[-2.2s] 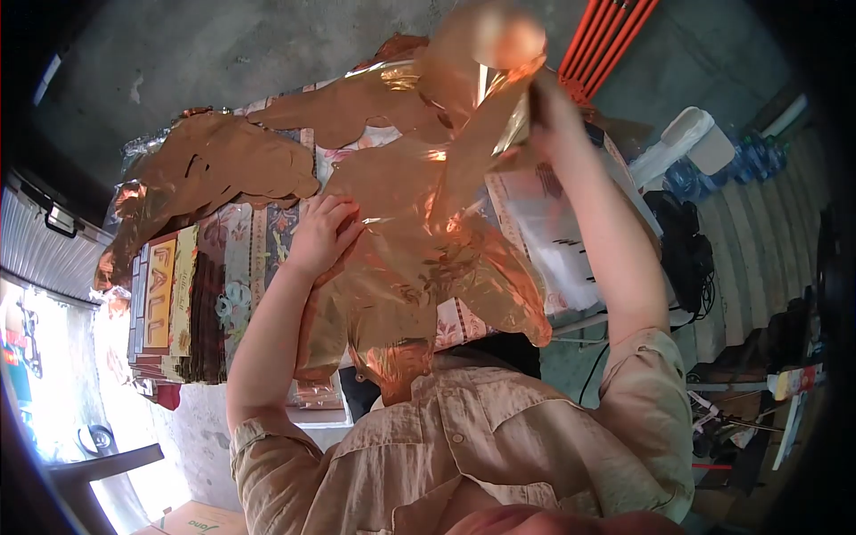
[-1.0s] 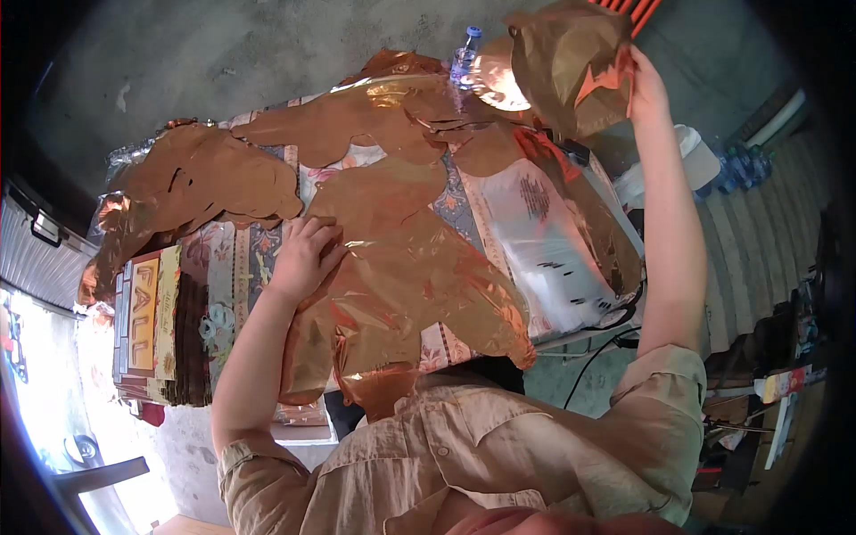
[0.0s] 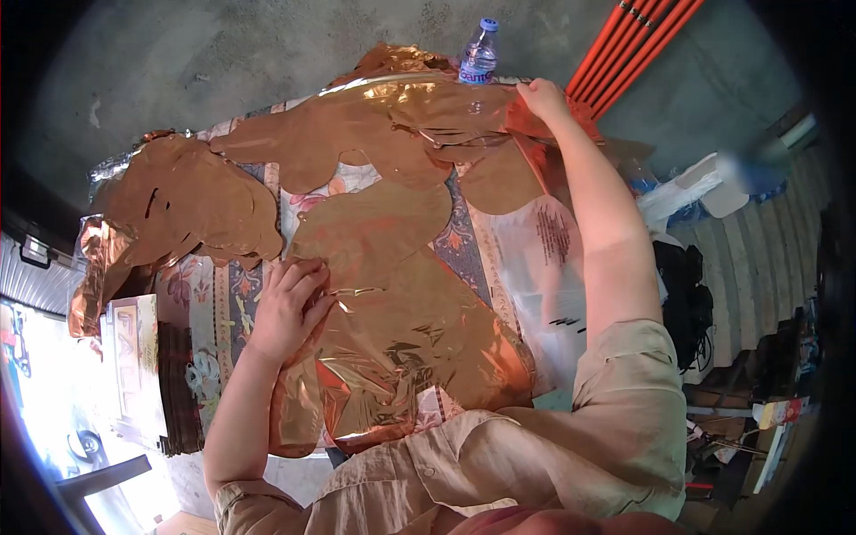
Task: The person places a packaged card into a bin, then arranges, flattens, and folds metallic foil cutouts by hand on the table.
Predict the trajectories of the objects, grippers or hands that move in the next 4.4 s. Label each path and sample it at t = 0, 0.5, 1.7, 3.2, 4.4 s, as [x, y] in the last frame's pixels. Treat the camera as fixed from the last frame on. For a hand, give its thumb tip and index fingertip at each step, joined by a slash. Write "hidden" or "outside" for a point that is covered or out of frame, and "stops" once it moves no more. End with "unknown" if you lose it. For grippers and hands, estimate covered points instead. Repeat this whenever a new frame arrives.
long copper-gold foil cutout: [519, 123] [547, 131] [585, 189] [508, 166] [508, 166]
large copper-gold foil cutout: [388, 314] [388, 314] [388, 314] [375, 324] [354, 326]
left hand: [329, 301]/[323, 275] [325, 300]/[324, 272] [325, 297]/[321, 275] [322, 299]/[321, 279] [289, 286]/[292, 265]
right hand: [514, 83]/[531, 92] [570, 126]/[581, 121] [650, 271]/[657, 263] [364, 363]/[346, 304] [340, 374]/[333, 312]

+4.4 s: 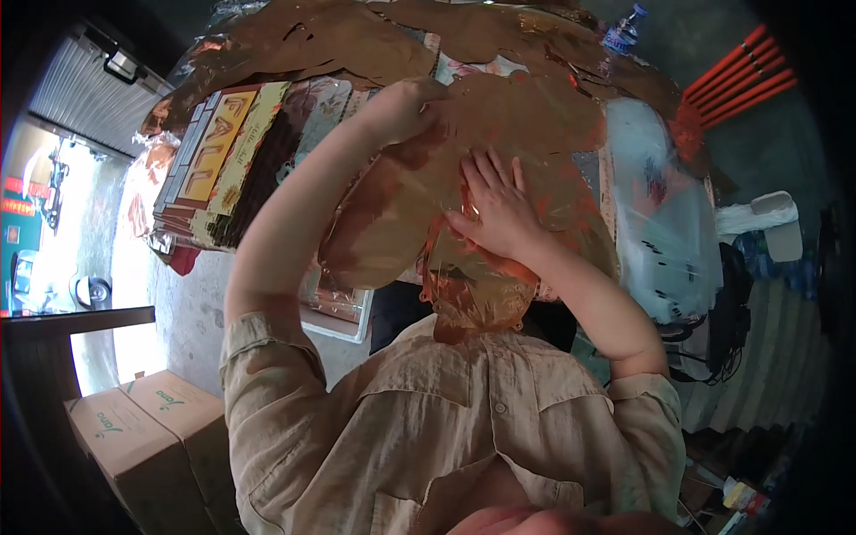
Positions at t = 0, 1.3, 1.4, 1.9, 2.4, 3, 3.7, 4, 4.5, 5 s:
large copper-gold foil cutout: [461, 194] [477, 202] [475, 199] [475, 201] [469, 200] [471, 198] [467, 198] [467, 198] [470, 197] [490, 197]
left hand: [441, 115]/[448, 102] [439, 197]/[452, 174] [440, 196]/[451, 172] [438, 196]/[449, 164] [423, 309]/[421, 307] [438, 292]/[447, 301] [435, 290]/[443, 299] [433, 289]/[443, 298] [424, 293]/[420, 296] [514, 126]/[517, 118]

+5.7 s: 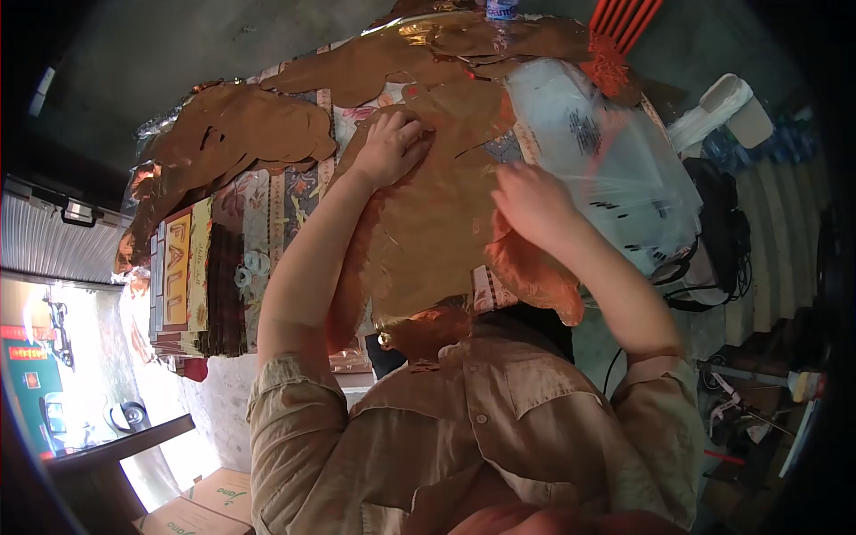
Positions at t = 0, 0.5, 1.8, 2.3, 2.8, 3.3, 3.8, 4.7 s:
large copper-gold foil cutout: [441, 221] [443, 223] [418, 231] [414, 237] [410, 233] stops
left hand: [424, 148]/[429, 128] [424, 148]/[433, 128] [422, 151]/[421, 144] [420, 150]/[418, 143] [399, 119]/[405, 110] [422, 127]/[434, 117] [428, 119]/[436, 107] [434, 128]/[436, 107]
right hand: [491, 196]/[498, 183] [529, 205]/[539, 201] [446, 173]/[442, 161] [421, 215]/[437, 161] [418, 221]/[436, 164] [418, 222]/[436, 166] [419, 223]/[435, 165] [415, 206]/[430, 157]

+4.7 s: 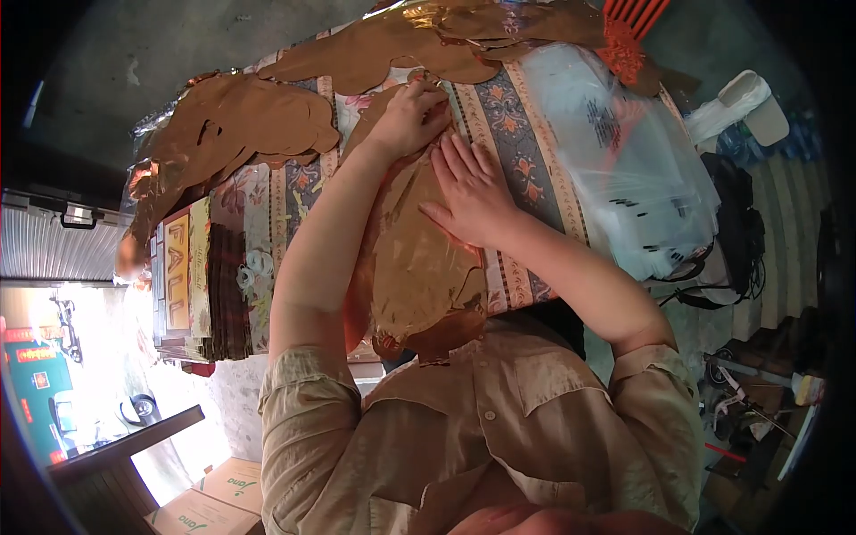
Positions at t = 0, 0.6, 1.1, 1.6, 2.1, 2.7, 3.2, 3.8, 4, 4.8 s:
large copper-gold foil cutout: [417, 221] [423, 218] [393, 225] [382, 244] [413, 225] [423, 226] stops
left hand: [443, 116]/[445, 93] [427, 95]/[430, 80] [322, 239]/[313, 223] [308, 308]/[294, 295] [462, 319]/[465, 279] [393, 266]/[387, 220] [415, 283]/[399, 231] [398, 264]/[383, 216] [383, 225]/[372, 186] [385, 229]/[372, 182]
right hand: [424, 201]/[440, 147] [422, 207]/[438, 151] [424, 203]/[435, 146] [424, 201]/[436, 145] [441, 196]/[436, 146] [451, 183]/[437, 147] [446, 187]/[430, 145] [431, 216]/[410, 168] [432, 218]/[412, 169] [439, 213]/[416, 167]

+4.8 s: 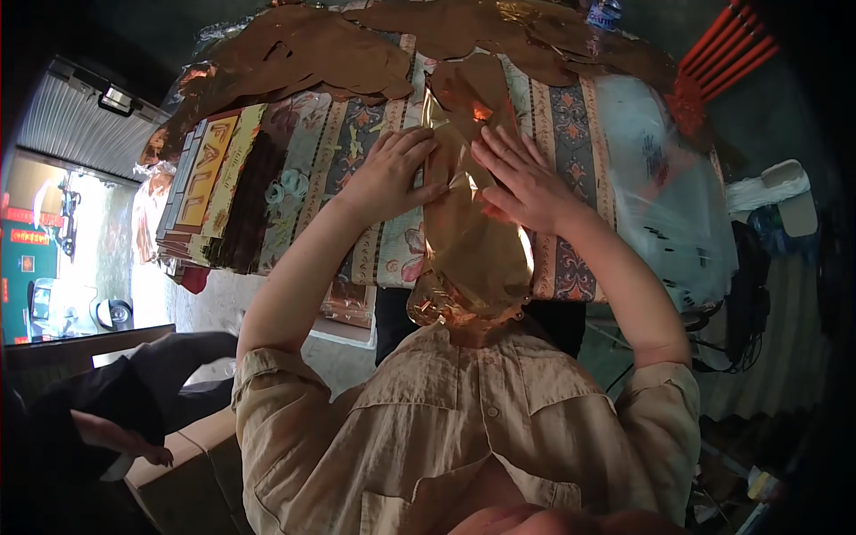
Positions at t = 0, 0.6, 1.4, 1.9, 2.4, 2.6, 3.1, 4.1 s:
large copper-gold foil cutout: [472, 195] [473, 197] [476, 240] [477, 241] [471, 156] stops
left hand: [432, 186]/[435, 138] [415, 231]/[438, 216] [437, 273]/[458, 256] [434, 256]/[452, 246] [443, 195]/[444, 192] [444, 194]/[442, 192] [420, 201]/[420, 175] [435, 223]/[440, 203]

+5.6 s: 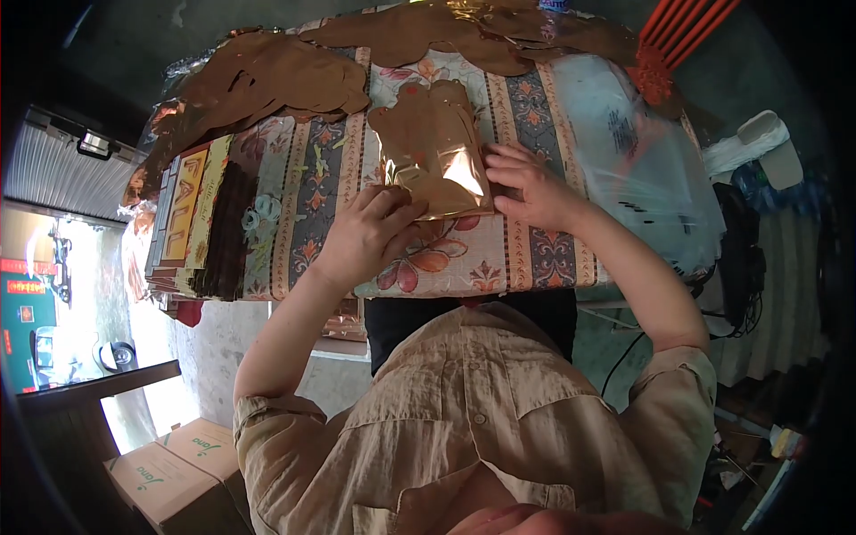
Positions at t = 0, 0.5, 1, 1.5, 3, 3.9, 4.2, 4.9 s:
right hand: [497, 202]/[484, 173] [491, 190]/[471, 163] [492, 195]/[478, 165] [489, 190]/[481, 174] [478, 188]/[497, 183] [480, 188]/[497, 183] [480, 187]/[498, 182] [481, 178]/[495, 176]

